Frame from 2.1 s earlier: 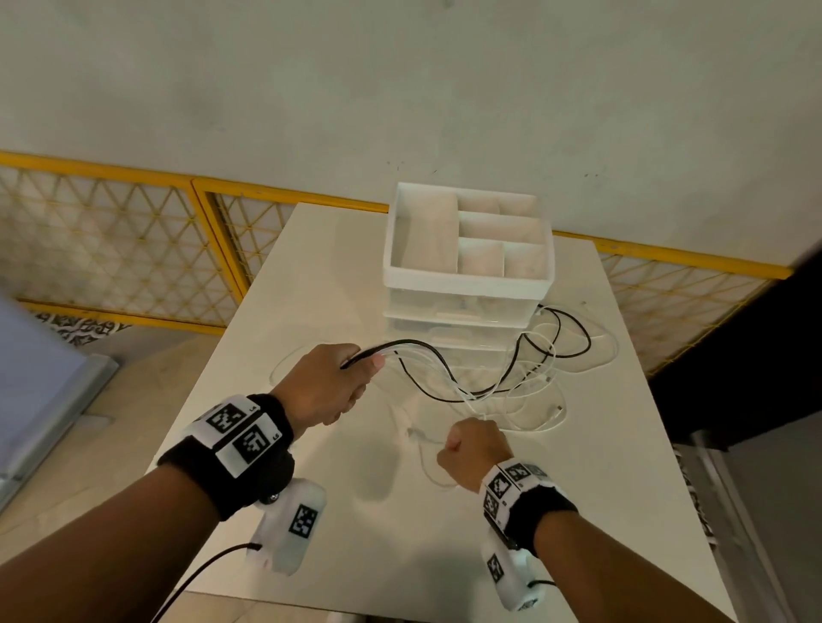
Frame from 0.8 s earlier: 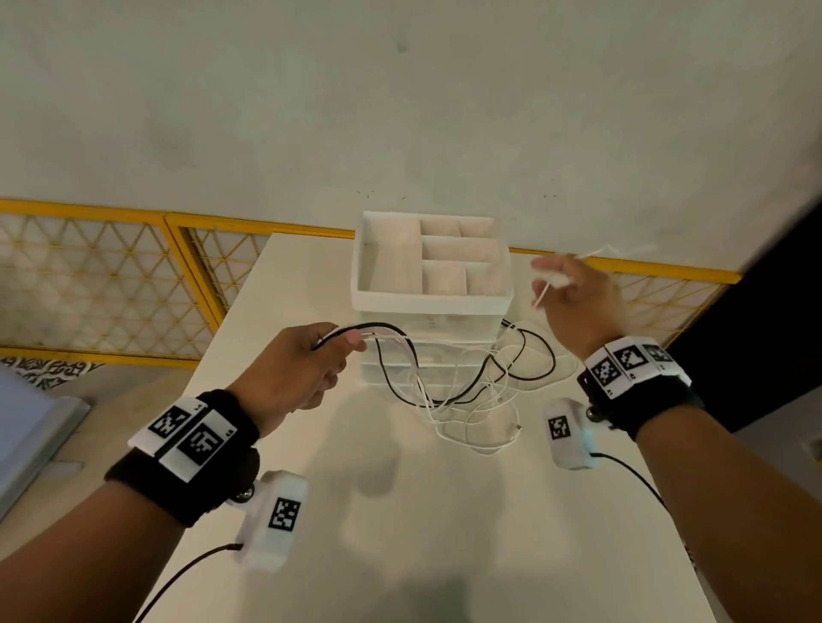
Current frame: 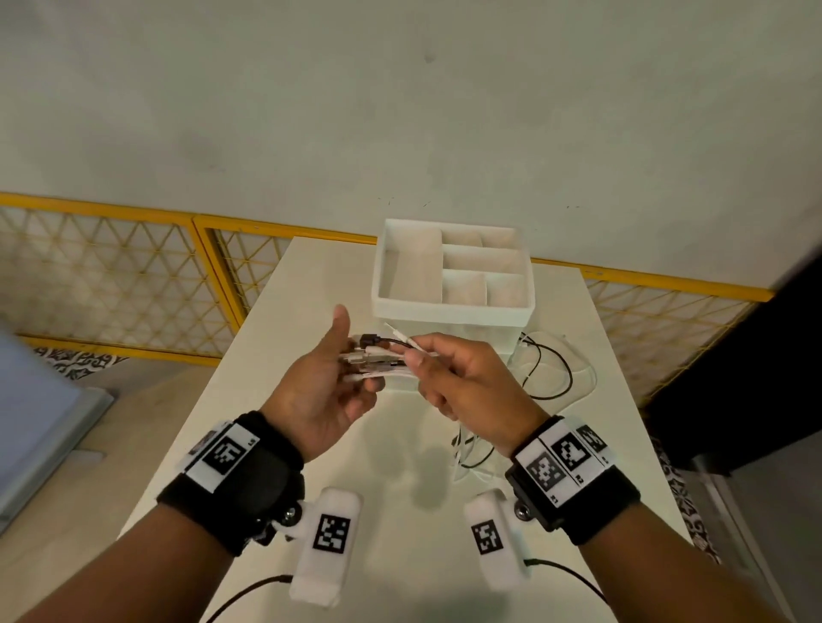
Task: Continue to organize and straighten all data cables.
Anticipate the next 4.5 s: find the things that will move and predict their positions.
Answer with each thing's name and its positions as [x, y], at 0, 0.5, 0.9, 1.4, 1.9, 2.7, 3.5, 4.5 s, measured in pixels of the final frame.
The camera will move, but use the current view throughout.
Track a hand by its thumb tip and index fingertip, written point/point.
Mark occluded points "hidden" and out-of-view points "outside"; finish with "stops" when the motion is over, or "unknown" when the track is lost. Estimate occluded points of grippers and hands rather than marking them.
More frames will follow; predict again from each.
bundle of black and white data cables: [417, 364] [424, 393] [427, 391] [415, 378] [442, 358] [423, 320] [386, 302] [391, 322]
left hand: [350, 305]/[392, 349] [365, 319]/[392, 359] [366, 299]/[417, 359] [345, 359]/[341, 381] [453, 328]/[406, 374] [393, 295]/[401, 297] [311, 243]/[320, 245] [335, 229]/[334, 226]
right hand: [409, 353]/[392, 351] [388, 375]/[371, 343] [396, 372]/[386, 350] [433, 387]/[433, 388] [430, 368]/[441, 358] [455, 353]/[463, 344] [503, 425]/[519, 397] [506, 403]/[518, 426]

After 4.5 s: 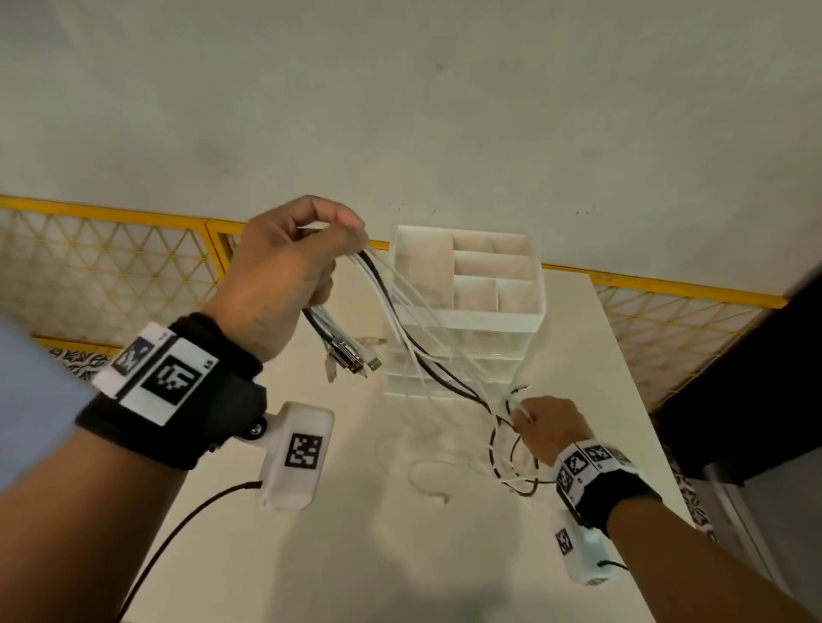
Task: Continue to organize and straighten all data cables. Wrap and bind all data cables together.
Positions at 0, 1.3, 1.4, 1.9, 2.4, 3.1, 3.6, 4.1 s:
bundle of black and white data cables: [405, 328] [417, 317] [421, 334] [434, 355] [463, 313] [408, 276] [404, 270] [422, 270]
left hand: [354, 236]/[354, 234] [377, 275]/[378, 309] [364, 314]/[357, 350] [350, 379]/[337, 412] [453, 271]/[441, 313] [373, 201]/[374, 245] [370, 200]/[371, 246] [401, 215]/[376, 270]
right hand: [517, 409]/[529, 432] [410, 345]/[415, 336] [443, 341]/[451, 335] [486, 331]/[507, 322] [473, 331]/[481, 328] [515, 393]/[517, 398] [529, 414]/[513, 388] [435, 320]/[443, 324]

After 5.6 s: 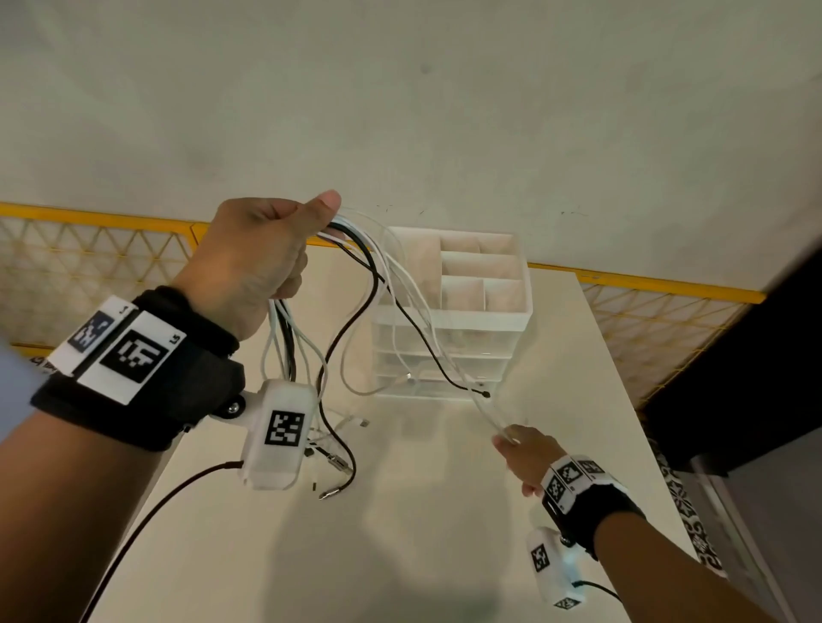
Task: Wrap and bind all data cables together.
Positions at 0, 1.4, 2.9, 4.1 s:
bundle of black and white data cables: [372, 270] [482, 327] [444, 388] [457, 422]
left hand: [332, 190]/[339, 233] [350, 376]/[346, 414] [424, 413]/[413, 426] [408, 390]/[420, 405]
right hand: [496, 438]/[502, 434] [589, 282]/[595, 272] [449, 408]/[438, 389] [412, 425]/[407, 407]

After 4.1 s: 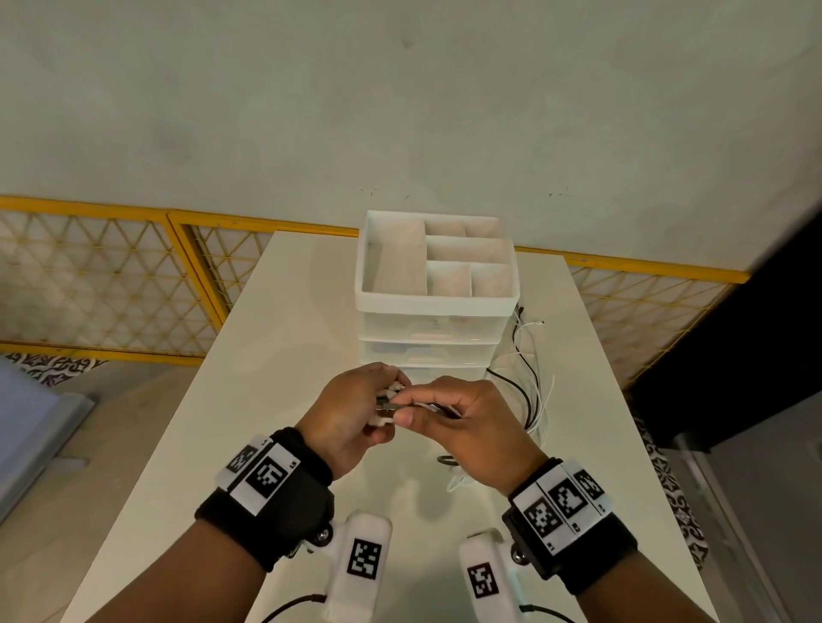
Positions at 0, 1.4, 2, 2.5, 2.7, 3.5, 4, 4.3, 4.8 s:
bundle of black and white data cables: [443, 411] [436, 402] [441, 404] [459, 376] [436, 388] [440, 327] [398, 337] [401, 363] [398, 415]
left hand: [393, 379]/[405, 395] [396, 358]/[386, 386] [388, 352]/[377, 382] [453, 336]/[429, 410] [446, 360]/[429, 413] [383, 306]/[387, 353] [425, 292]/[446, 355] [394, 284]/[417, 347] [456, 421]/[408, 433]
right hand: [397, 416]/[391, 398] [402, 399]/[406, 390] [427, 409]/[446, 428] [427, 379]/[427, 382] [459, 364]/[445, 367] [484, 333]/[467, 337] [412, 356]/[395, 349] [401, 384]/[393, 346] [427, 437]/[456, 420]

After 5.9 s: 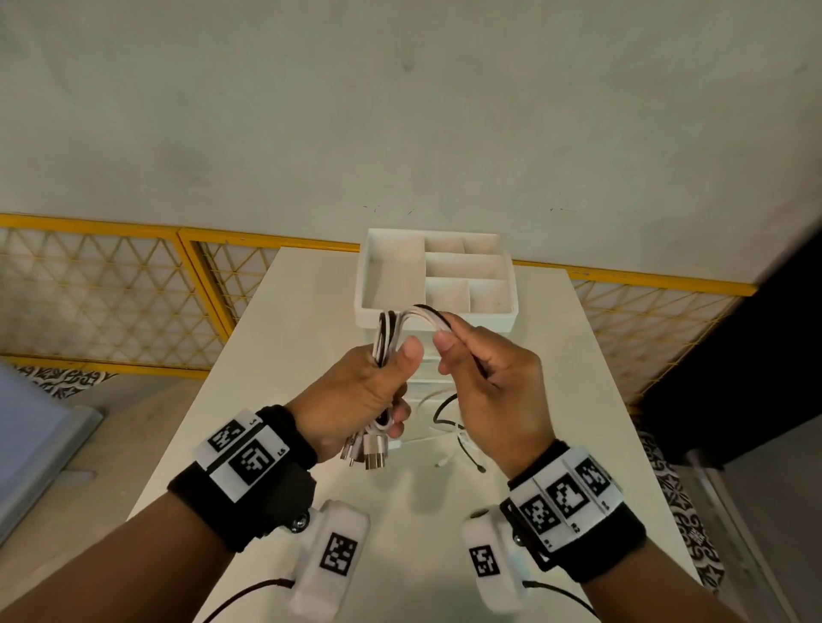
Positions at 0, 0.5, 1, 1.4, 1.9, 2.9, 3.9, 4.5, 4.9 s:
bundle of black and white data cables: [389, 353] [355, 361] [387, 416] [372, 362] [374, 357] [357, 342] [358, 354] [376, 370] [364, 342]
left hand: [436, 337]/[412, 389] [365, 303]/[375, 338] [427, 447]/[409, 438] [384, 378]/[373, 401] [402, 354]/[396, 377] [394, 312]/[396, 331] [376, 351]/[382, 365] [417, 367]/[408, 365] [415, 315]/[411, 333]
right hand: [445, 334]/[436, 303] [399, 409]/[384, 366] [404, 455]/[424, 435] [439, 349]/[430, 351] [463, 338]/[445, 324] [403, 386]/[386, 347] [441, 332]/[423, 325] [450, 307]/[433, 298] [472, 298]/[459, 283]

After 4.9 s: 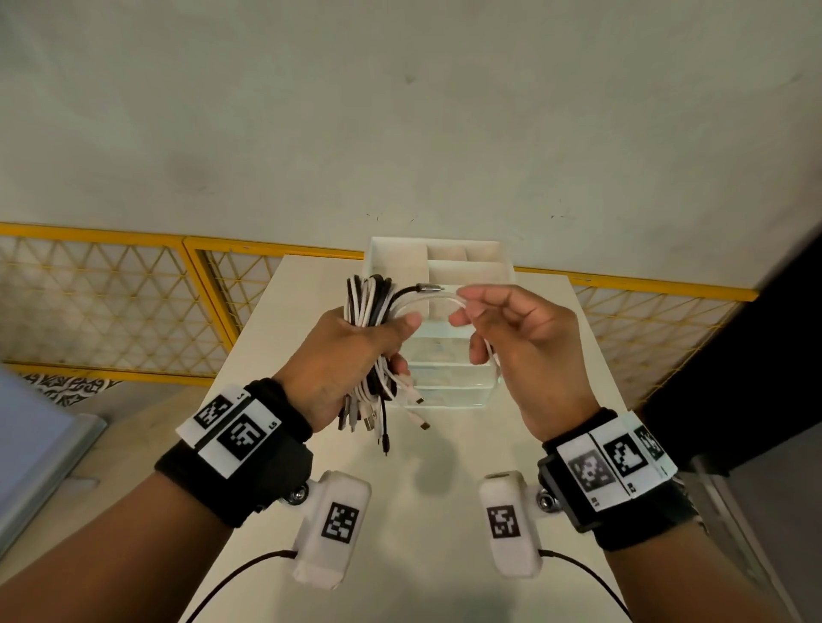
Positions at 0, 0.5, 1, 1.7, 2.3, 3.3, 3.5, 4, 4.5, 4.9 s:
bundle of black and white data cables: [370, 349] [372, 333] [380, 331] [379, 332] [377, 366] [403, 359] [410, 370] [400, 382] [407, 397] [446, 400]
left hand: [420, 322]/[415, 340] [412, 287]/[413, 312] [403, 319]/[412, 318] [397, 326]/[406, 323] [395, 371]/[396, 368] [414, 373]/[423, 367] [432, 389]/[448, 370] [416, 402]/[414, 383] [418, 409]/[416, 397] [437, 425]/[428, 413]
right hand: [475, 305]/[462, 291] [412, 358]/[393, 322] [421, 353]/[422, 334] [411, 371]/[401, 351] [410, 416]/[384, 361] [391, 436]/[394, 358] [399, 431]/[391, 367] [405, 427]/[417, 390] [407, 443]/[419, 404] [456, 442]/[457, 399]

